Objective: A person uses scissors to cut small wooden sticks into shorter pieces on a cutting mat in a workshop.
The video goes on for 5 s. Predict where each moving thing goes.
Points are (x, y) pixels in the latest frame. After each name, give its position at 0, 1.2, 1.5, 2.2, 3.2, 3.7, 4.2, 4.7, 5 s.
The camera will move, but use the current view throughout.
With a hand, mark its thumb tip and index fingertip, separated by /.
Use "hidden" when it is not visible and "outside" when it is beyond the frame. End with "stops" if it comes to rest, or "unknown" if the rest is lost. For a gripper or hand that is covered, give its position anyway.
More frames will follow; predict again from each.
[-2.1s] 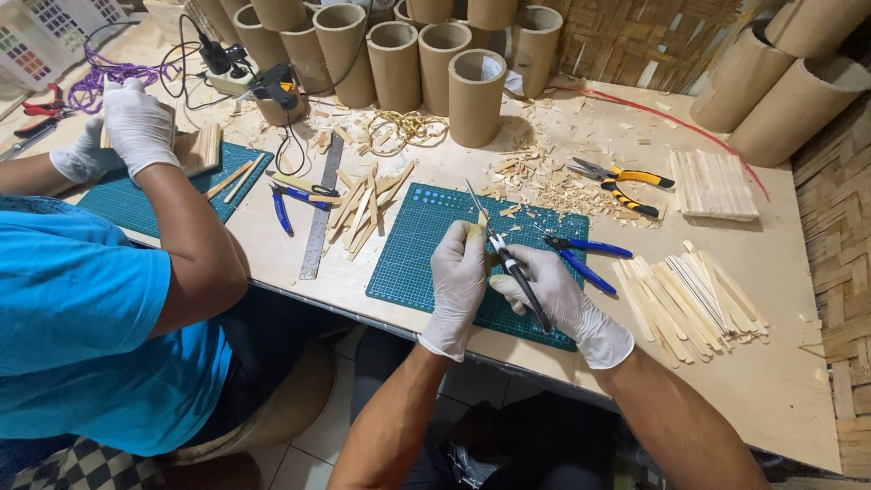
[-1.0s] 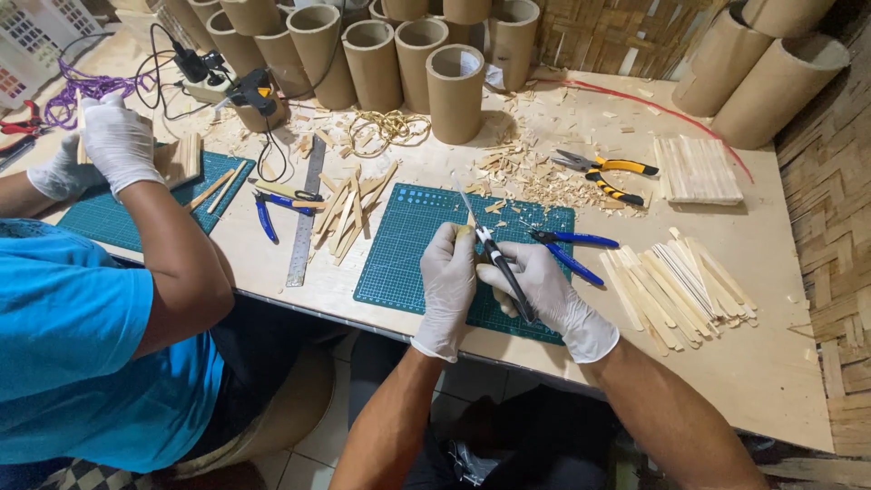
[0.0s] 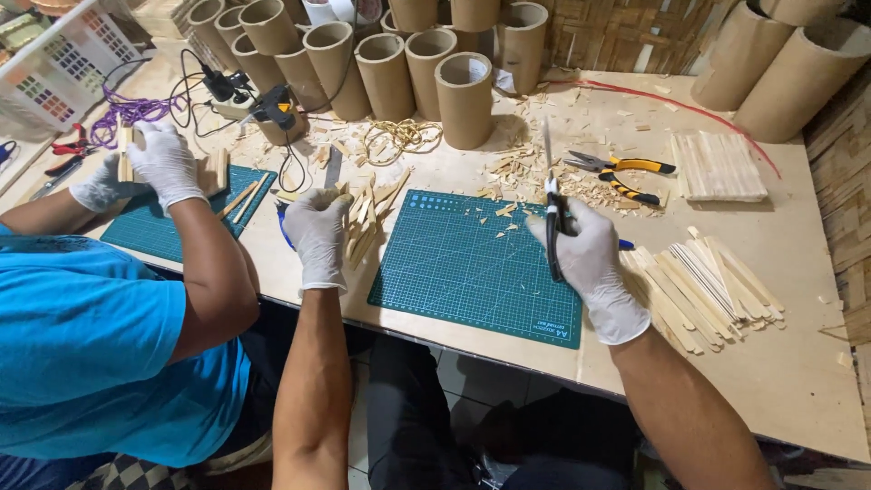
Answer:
black and white scissors: (553, 199) (612, 202) (619, 209) (650, 185) (572, 202) (559, 208) (553, 208) (509, 225) (509, 221)
short pointed wooden stick: hidden (480, 241) (475, 245) (485, 238) (510, 248) (513, 250) (513, 249) (474, 218) hidden
flat wooden stick: hidden hidden hidden hidden (526, 239) (518, 244) (512, 241) (475, 217) (478, 218)
left hand: (354, 196)/(343, 193) (482, 205)/(491, 210) (482, 208)/(489, 212) (483, 210)/(485, 208) (513, 232)/(513, 225) (517, 232)/(515, 227) (512, 228)/(511, 225) (471, 211)/(468, 215) (468, 209)/(465, 209)
right hand: (526, 218)/(542, 211) (623, 225)/(623, 205) (636, 231)/(632, 207) (642, 207)/(653, 201) (531, 219)/(554, 186) (522, 226)/(542, 192) (518, 229)/(537, 193) (505, 237)/(509, 208) (506, 230)/(512, 205)

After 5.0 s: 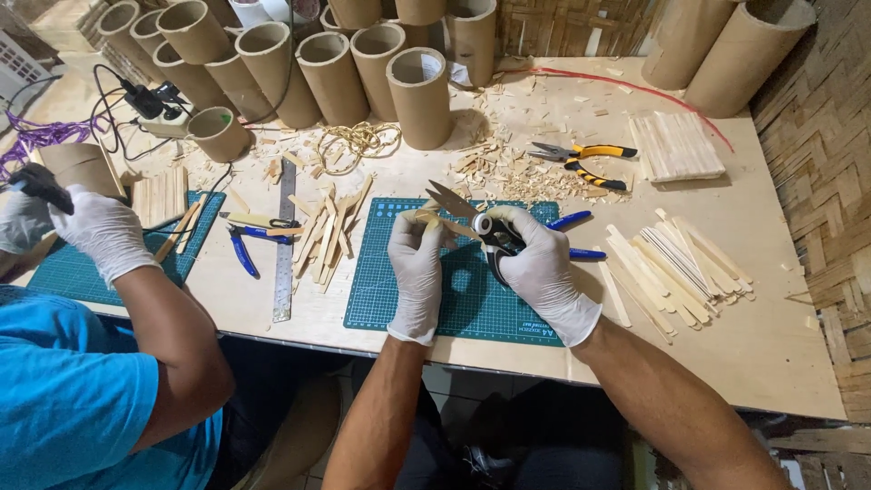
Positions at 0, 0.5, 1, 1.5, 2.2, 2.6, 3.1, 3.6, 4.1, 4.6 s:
black and white scissors: (485, 226) (492, 223) (489, 244) (492, 245) (497, 222) (500, 221) (498, 221) (486, 235) (489, 237) (497, 235)
flat wooden stick: (452, 226) (455, 222) (439, 225) (444, 228) (450, 228) (459, 221) (441, 207) (453, 210) (464, 214) (470, 210)
left hand: (441, 217)/(437, 217) (448, 217)/(447, 199) (424, 214)/(431, 204) (433, 213)/(440, 205) (445, 223)/(451, 213) (451, 213)/(467, 204) (441, 204)/(460, 218) (453, 209)/(459, 222) (465, 213)/(469, 224) (477, 208)/(473, 215)
right hand: (482, 235)/(487, 209) (486, 242)/(488, 212) (473, 256)/(478, 222) (470, 258)/(478, 223) (471, 262)/(484, 218) (468, 249)/(487, 210) (476, 255)/(488, 221) (468, 270)/(472, 252) (473, 267)/(474, 254) (475, 265)/(491, 269)

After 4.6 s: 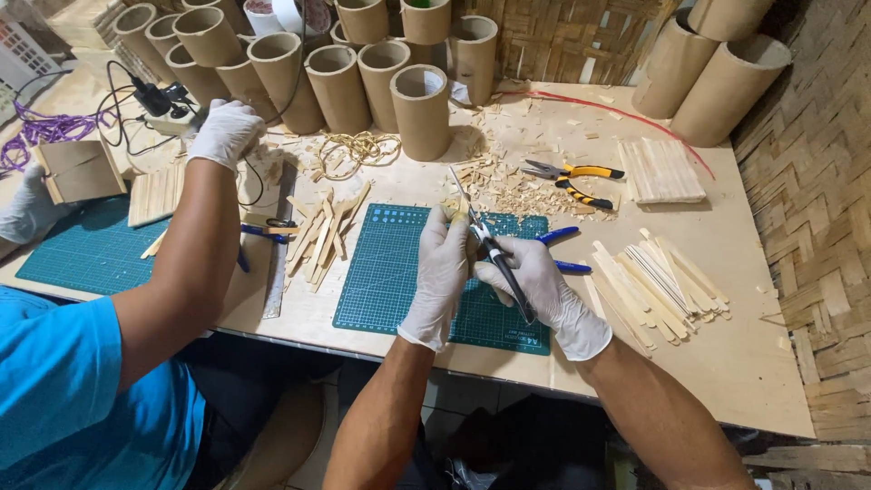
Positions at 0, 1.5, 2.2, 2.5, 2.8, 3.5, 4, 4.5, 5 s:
black and white scissors: (486, 241) (513, 216) (590, 210) (605, 204) (619, 189) (535, 210) (551, 208) (538, 214) (504, 229)
short pointed wooden stick: hidden hidden hidden (424, 221) (397, 242) (501, 259) (499, 266) (502, 265) hidden
flat wooden stick: (461, 215) (455, 207) (435, 198) (430, 235) (437, 220) stops
flat wooden stick: hidden hidden hidden hidden hidden (507, 254) (508, 249) (504, 252) (458, 229)
left hand: (469, 215)/(464, 221) (456, 209)/(456, 211) (438, 208)/(445, 209) (434, 214)/(431, 210) (408, 205)/(396, 198) (502, 256)/(497, 237) (500, 254)/(499, 236) (508, 256)/(509, 240) (461, 227)/(458, 231)
right hand: (464, 269)/(479, 274) (500, 234)/(511, 243) (606, 233)/(605, 211) (623, 228)/(616, 213) (618, 215)/(625, 207) (505, 227)/(523, 199) (511, 223)/(529, 193) (505, 235)/(521, 201) (480, 252)/(494, 213)

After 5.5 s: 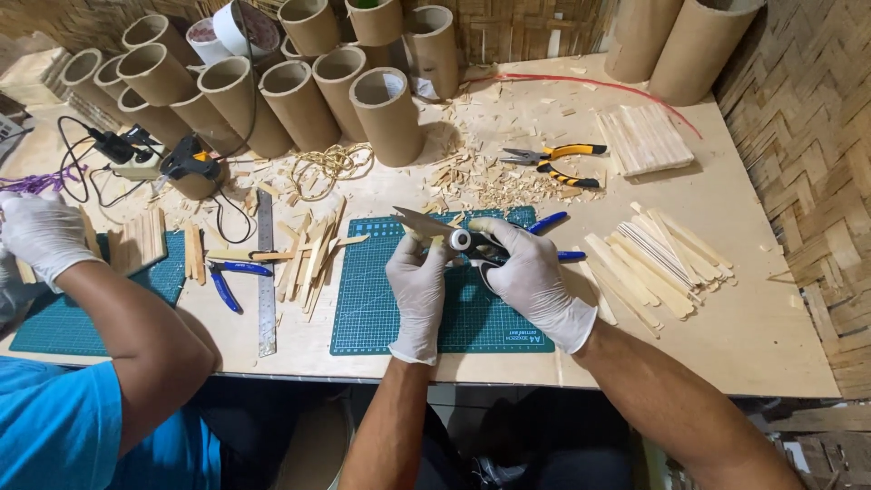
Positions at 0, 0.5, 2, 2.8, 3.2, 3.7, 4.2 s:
black and white scissors: (463, 241) (465, 239) (491, 220) (505, 208) (506, 204) (493, 227) (490, 228)
flat wooden stick: (438, 242) (445, 248) (471, 245) (480, 270) (488, 274) (472, 255) (439, 231)
left hand: (454, 238)/(445, 228) (450, 240)/(444, 226) (472, 246)/(477, 240) (488, 252)/(494, 258) (497, 260)/(497, 264) (477, 257)/(475, 262) (444, 237)/(449, 240)
right hand: (476, 260)/(472, 223) (468, 258)/(466, 223) (471, 238)/(478, 206) (479, 237)/(490, 200) (480, 236)/(491, 196) (474, 248)/(481, 215) (463, 257)/(474, 233)

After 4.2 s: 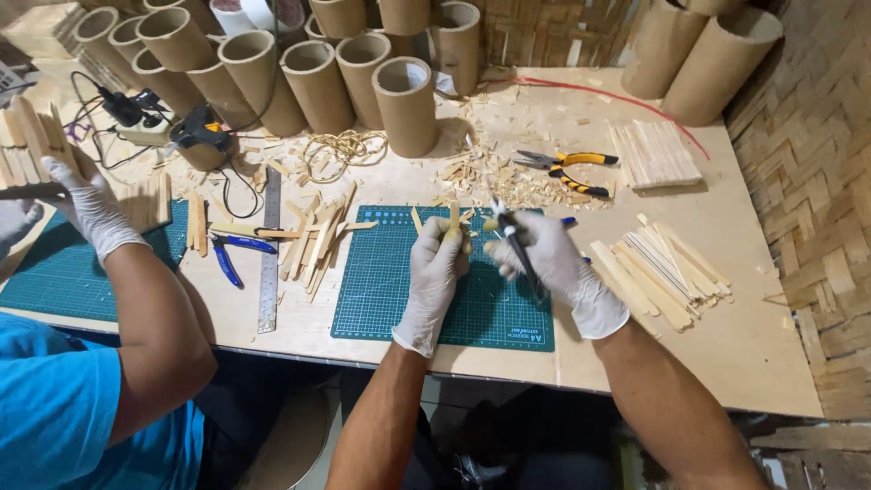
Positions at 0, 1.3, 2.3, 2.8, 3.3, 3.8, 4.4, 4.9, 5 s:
black and white scissors: (506, 223) (477, 243) (476, 244) (487, 234) (611, 213) (602, 227) (608, 169) (537, 203) (540, 202)
short pointed wooden stick: hidden hidden hidden hidden (432, 218) (336, 210) (482, 255) (503, 268) (501, 268)
flat wooden stick: (455, 222) (451, 223) (455, 225) (456, 222) (441, 242) (319, 209) hidden hidden hidden
flat wooden stick: hidden hidden hidden hidden hidden hidden (543, 234) (512, 247) (510, 245)
left hand: (459, 228)/(464, 231) (458, 227)/(455, 234) (467, 233)/(461, 238) (464, 230)/(460, 235) (433, 218)/(441, 219) (335, 216)/(342, 213) (492, 248)/(485, 236) (513, 260)/(509, 251) (511, 261)/(506, 248)
right hand: (478, 249)/(489, 227) (460, 271)/(468, 256) (456, 271)/(465, 267) (472, 266)/(482, 248) (632, 231)/(624, 228) (624, 242)/(629, 238) (561, 198)/(590, 170) (507, 233)/(524, 197) (507, 234)/(524, 197)

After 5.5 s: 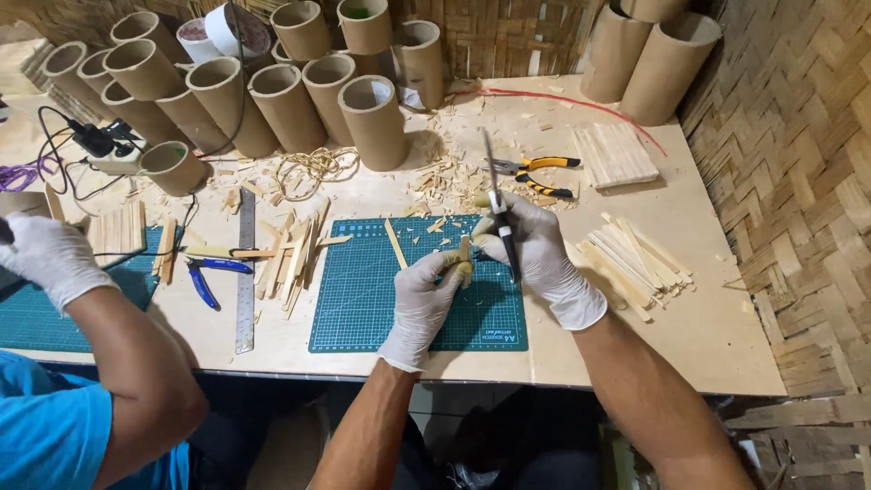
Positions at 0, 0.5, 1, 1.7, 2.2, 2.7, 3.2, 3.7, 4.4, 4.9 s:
black and white scissors: (499, 214) (492, 222) (489, 224) (482, 223) (487, 223) (485, 222) (482, 224) (491, 215) (480, 228) (477, 233)
flat wooden stick: (464, 250) (466, 258) (466, 259) (466, 261) (466, 258) (467, 260) (471, 264) (478, 280) (469, 265) (468, 266)
left hand: (469, 266)/(466, 262) (469, 266)/(466, 263) (467, 266)/(470, 258) (471, 268)/(470, 255) (469, 271)/(468, 254) (468, 270)/(470, 259) (475, 268)/(477, 262) (482, 275)/(488, 264) (477, 268)/(484, 269) (471, 276)/(479, 277)
right hand: (468, 244)/(478, 203) (466, 248)/(473, 209) (466, 248)/(471, 218) (462, 247)/(467, 220) (462, 248)/(472, 215) (461, 251)/(471, 218) (467, 251)/(470, 216) (473, 253)/(478, 212) (467, 254)/(467, 217) (469, 258)/(465, 221)

